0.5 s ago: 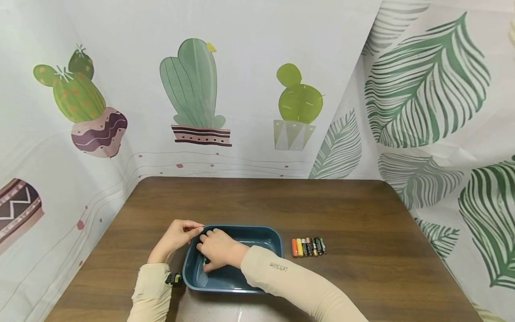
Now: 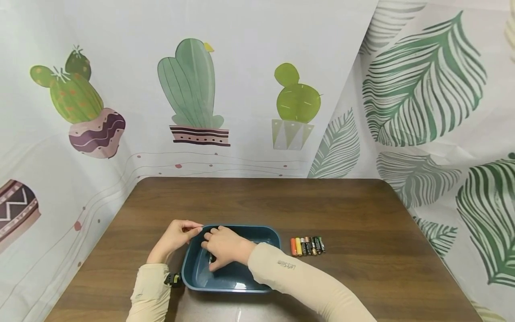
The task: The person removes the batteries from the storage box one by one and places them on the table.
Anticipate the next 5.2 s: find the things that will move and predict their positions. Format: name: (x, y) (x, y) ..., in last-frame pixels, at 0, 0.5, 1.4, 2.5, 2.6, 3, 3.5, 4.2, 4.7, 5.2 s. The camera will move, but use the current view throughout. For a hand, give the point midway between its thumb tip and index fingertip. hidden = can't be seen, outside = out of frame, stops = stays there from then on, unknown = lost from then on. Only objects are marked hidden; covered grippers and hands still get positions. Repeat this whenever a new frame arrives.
green and silver battery: (211, 257) (215, 249) (225, 235) (254, 223) (258, 223) (269, 221) (285, 220) (313, 227) (326, 242) (325, 244)
right hand: (207, 260) (213, 253) (223, 236) (255, 224) (258, 223) (271, 222) (287, 223) (316, 229) (328, 244) (326, 246)

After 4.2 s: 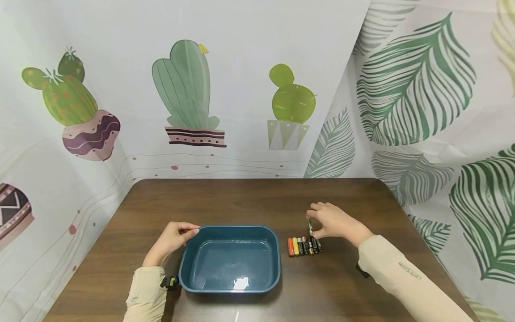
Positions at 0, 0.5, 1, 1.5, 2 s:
green and silver battery: (310, 226) (322, 241) stops
right hand: (312, 229) (324, 243) stops

